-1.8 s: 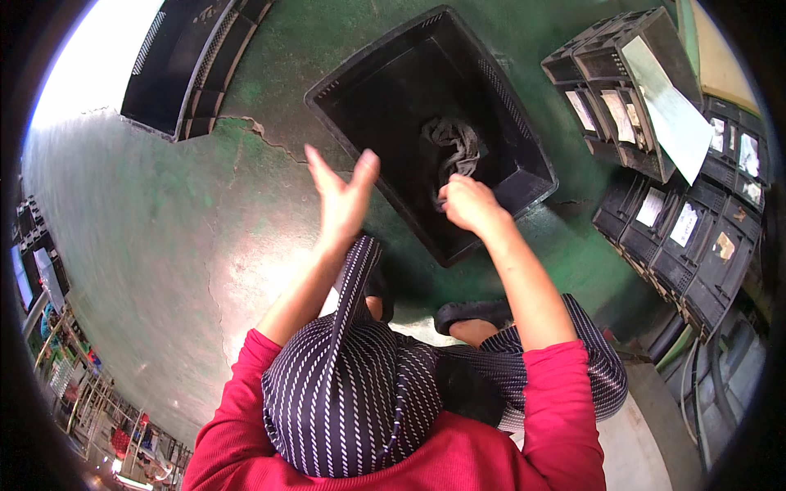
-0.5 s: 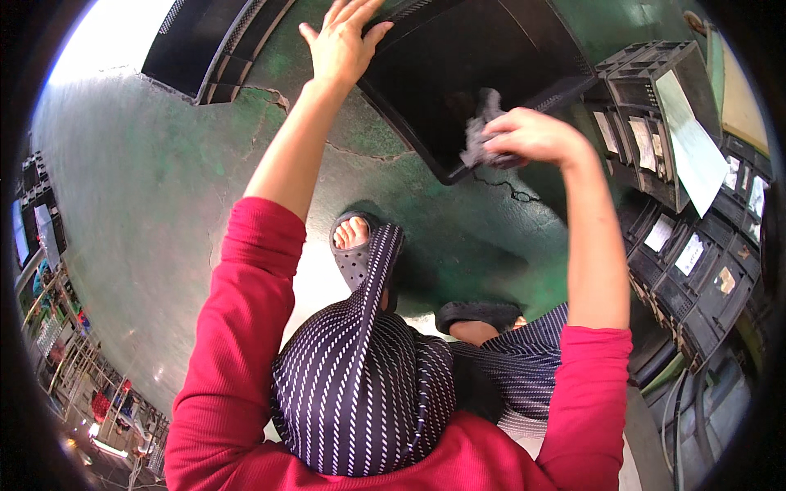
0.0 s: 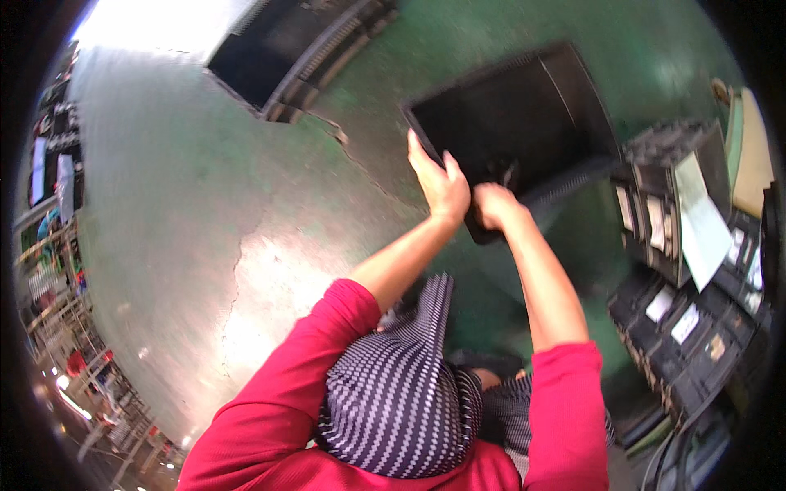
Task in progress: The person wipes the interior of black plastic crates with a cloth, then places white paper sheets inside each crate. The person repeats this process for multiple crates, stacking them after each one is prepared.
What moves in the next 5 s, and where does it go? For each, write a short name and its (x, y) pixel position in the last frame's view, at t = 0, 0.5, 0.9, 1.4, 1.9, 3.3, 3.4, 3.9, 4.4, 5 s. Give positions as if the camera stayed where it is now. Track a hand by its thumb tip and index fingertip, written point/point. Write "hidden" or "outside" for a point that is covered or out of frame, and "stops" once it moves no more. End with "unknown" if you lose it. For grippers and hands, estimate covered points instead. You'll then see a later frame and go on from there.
black plastic crate: (513, 135) (526, 138) (497, 110) (243, 6) (272, 13) stops
grey cloth: (501, 176) (607, 329) (634, 357) (614, 325) (613, 344) (610, 292) (605, 290) (607, 282) (609, 272) (611, 260)
dusty black plastic crate: (679, 203) (679, 203) (679, 203) (679, 203) (679, 203) (672, 191) (668, 189) (664, 193) (665, 195) (662, 181)
white paper sheet: (703, 223) (703, 223) (703, 223) (703, 223) (703, 223) (666, 204) (661, 201) (656, 198) (660, 200) (657, 180)
left hand: (447, 153)/(409, 130) (455, 110)/(422, 77) (378, 93)/(364, 80) (242, 68)/(233, 82) (277, 38)/(228, 35) (641, 273)/(658, 267) (638, 273)/(655, 267) (633, 274)/(649, 267) (648, 285)/(654, 276) (657, 277)/(662, 263)
right hand: (481, 214)/(479, 209) (650, 350)/(649, 326) (632, 353)/(639, 340) (620, 332)/(626, 315) (625, 339)/(628, 332) (609, 238)/(597, 234) (607, 240)/(596, 233) (607, 243)/(594, 234) (621, 260)/(619, 232) (610, 242)/(599, 231)

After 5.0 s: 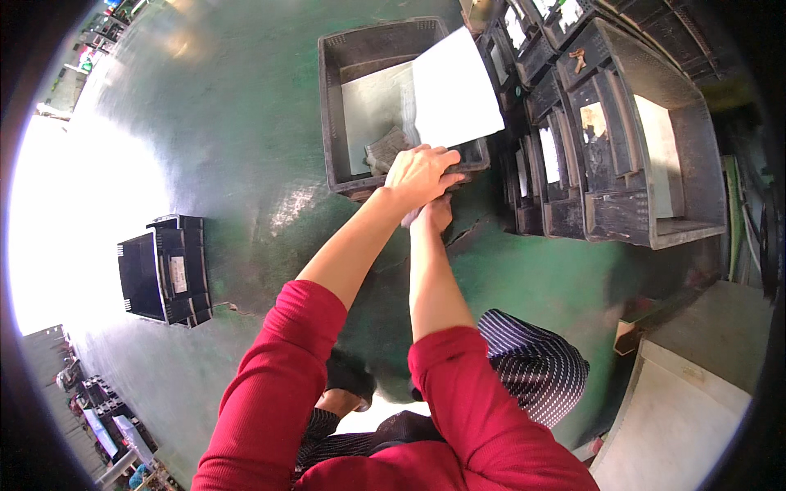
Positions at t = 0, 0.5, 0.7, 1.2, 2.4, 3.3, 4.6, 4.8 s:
grey cloth: (410, 218) (395, 273) (395, 273) (395, 273) (395, 273) (395, 273) (391, 219) (447, 126)
dusty black plastic crate: (400, 108) (408, 105) (394, 139) (367, 157) (444, 76) (299, 204) (321, 242) (321, 242)
black plastic crate: hidden hidden hidden hidden (384, 172) (424, 137) stops
white paper sheet: (427, 101) (428, 105) (419, 147) (403, 165) (406, 93) stops
crumpled brownish scrap: (387, 150) (401, 151) (381, 180) hidden hidden hidden (466, 161) (399, 136)
left hand: (458, 176)/(449, 162) (363, 234)/(370, 230) (355, 226)/(375, 216) (348, 224)/(377, 217) (377, 196)/(368, 198) (227, 249)/(245, 242) (349, 153)/(359, 157) (415, 53)/(417, 73)
right hand: (438, 192)/(428, 194) (400, 191)/(403, 165) (357, 232)/(355, 205) (337, 256)/(337, 217) (522, 159)/(506, 134) (310, 298)/(297, 287) (450, 159)/(452, 154) (483, 105)/(476, 74)

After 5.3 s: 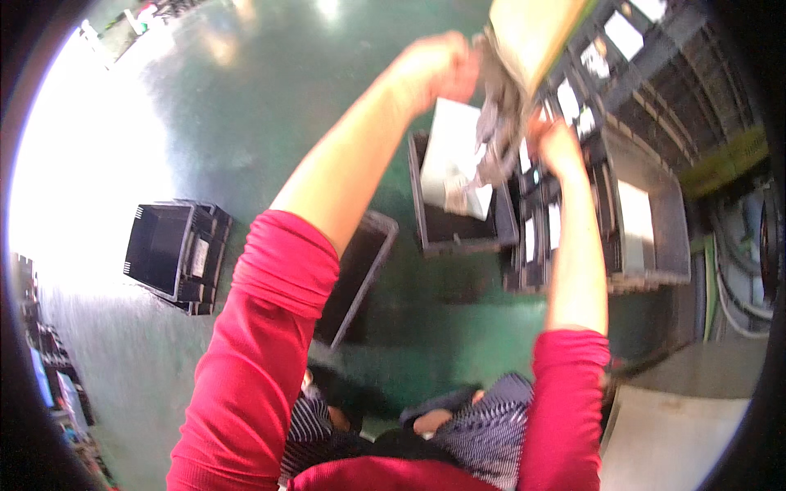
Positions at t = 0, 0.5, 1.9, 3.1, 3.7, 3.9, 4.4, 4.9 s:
grey cloth: (501, 110) (361, 131) (299, 254) (343, 278) (293, 254) (325, 274) (320, 262) (309, 233)
dusty black plastic crate: (356, 273) (356, 273) (350, 262) stops
left hand: (467, 44)/(475, 57) (277, 245)/(251, 232) (279, 262)/(263, 249) stops
right hand: (535, 131)/(532, 129) (461, 54)/(445, 59) (301, 279)/(294, 265) (346, 305)/(343, 305) (305, 259)/(299, 254) (341, 277)/(333, 278) (338, 258)/(333, 257) (369, 223)/(367, 224)

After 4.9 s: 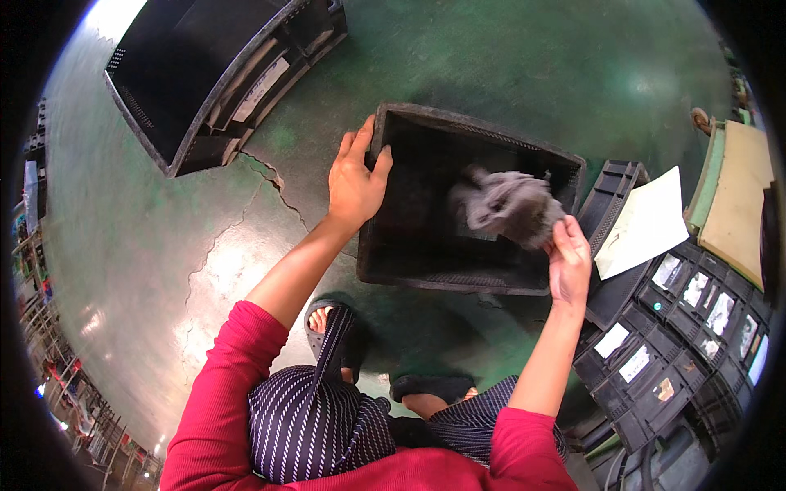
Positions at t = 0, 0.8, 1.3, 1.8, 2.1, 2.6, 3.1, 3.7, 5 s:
grey cloth: (510, 206) (444, 177) (447, 173) (425, 204) (450, 213) (424, 204) (511, 187) (529, 183) (512, 225)
dusty black plastic crate: (469, 199) (467, 199) (466, 199) (464, 199) (464, 200) (469, 200) (461, 200) (473, 205) (489, 216)
left hand: (386, 150)/(374, 115) (389, 150)/(376, 116) (387, 151)/(375, 117) (383, 145)/(372, 113) (384, 145)/(374, 114) (386, 146)/(374, 114) (380, 146)/(369, 113) (390, 149)/(380, 117) (402, 155)/(393, 122)
right hand: (556, 226)/(549, 220) (390, 160)/(396, 142) (394, 164)/(396, 136) (401, 249)/(384, 236) (451, 251)/(417, 246) (402, 243)/(391, 245) (515, 210)/(505, 184) (528, 179)/(537, 173) (516, 227)/(516, 215)

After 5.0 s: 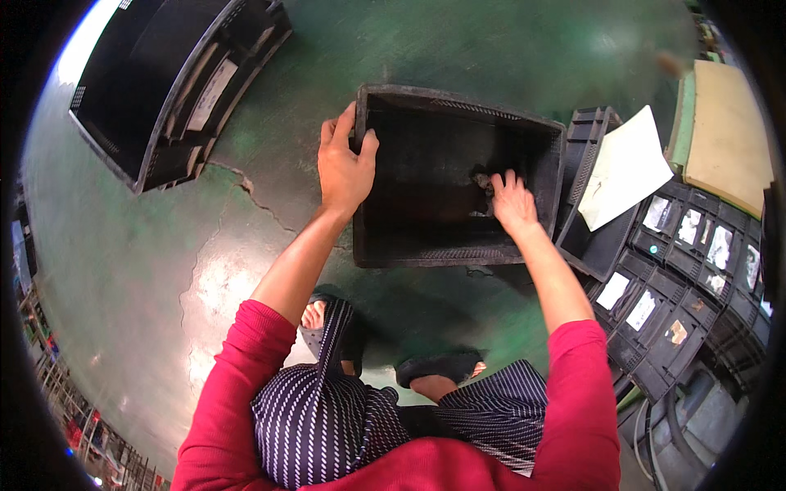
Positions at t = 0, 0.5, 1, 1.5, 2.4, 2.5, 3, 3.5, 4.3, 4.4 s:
grey cloth: (488, 188) (455, 160) (355, 74) (459, 87) (448, 99) (359, 80) (512, 231) (501, 258) (495, 268) (489, 264)
dusty black plastic crate: (458, 178) (463, 173) (455, 181) (449, 180) (467, 189) (475, 179) (419, 198) (434, 199) (433, 194) (428, 193)
left hand: (359, 133)/(346, 103) (365, 120)/(352, 101) (358, 134)/(371, 122) (372, 154)/(359, 128) (383, 166)/(367, 123) (383, 162)/(366, 118) (325, 164)/(289, 141) (329, 154)/(301, 129) (341, 151)/(327, 121) (341, 151)/(326, 121)
right hand: (492, 189)/(490, 177) (459, 157)/(459, 141) (356, 70)/(372, 67) (472, 68)/(483, 69) (396, 72)/(409, 74) (358, 68)/(374, 69) (505, 218)/(518, 220) (487, 268)/(502, 277) (474, 269)/(484, 277) (483, 265)/(493, 272)

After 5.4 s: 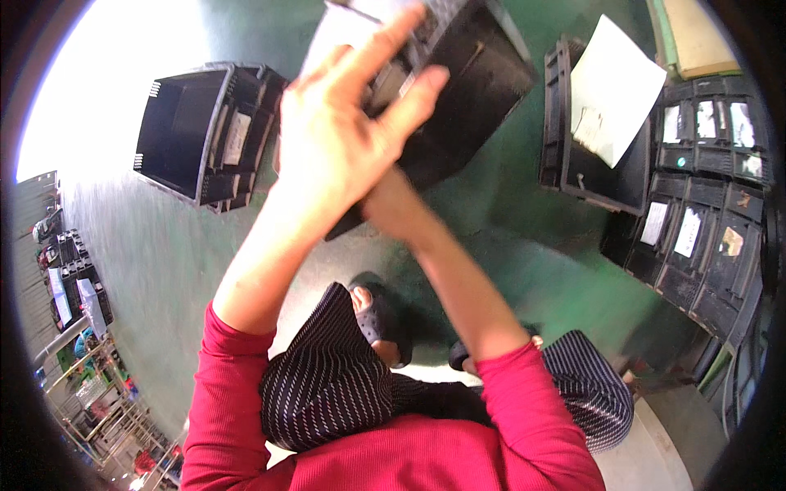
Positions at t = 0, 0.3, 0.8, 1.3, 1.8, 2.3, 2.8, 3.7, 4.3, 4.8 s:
grey cloth: (443, 146) (427, 127) (398, 126) hidden hidden hidden hidden hidden hidden hidden
dusty black plastic crate: (424, 98) (430, 93) (392, 111) (421, 122) (465, 99) (403, 101) (481, 131) (420, 124) (401, 126) (423, 142)
left hand: (431, 71)/(411, 11) (407, 57)/(387, 3) (363, 50)/(337, 5) (510, 40)/(490, 10) (538, 61)/(514, 33) (555, 82)/(533, 52) (357, 147)/(323, 69) (433, 148)/(428, 80) (415, 131)/(411, 67) (446, 176)/(454, 112)
right hand: (359, 166)/(350, 126) (394, 165)/(385, 147) (412, 154)/(392, 136) (478, 129)/(467, 95) (482, 172)/(460, 154) (497, 160)/(485, 140) (443, 199)/(440, 178) (482, 131)/(478, 109) (478, 126)/(466, 114) (460, 150)/(458, 135)

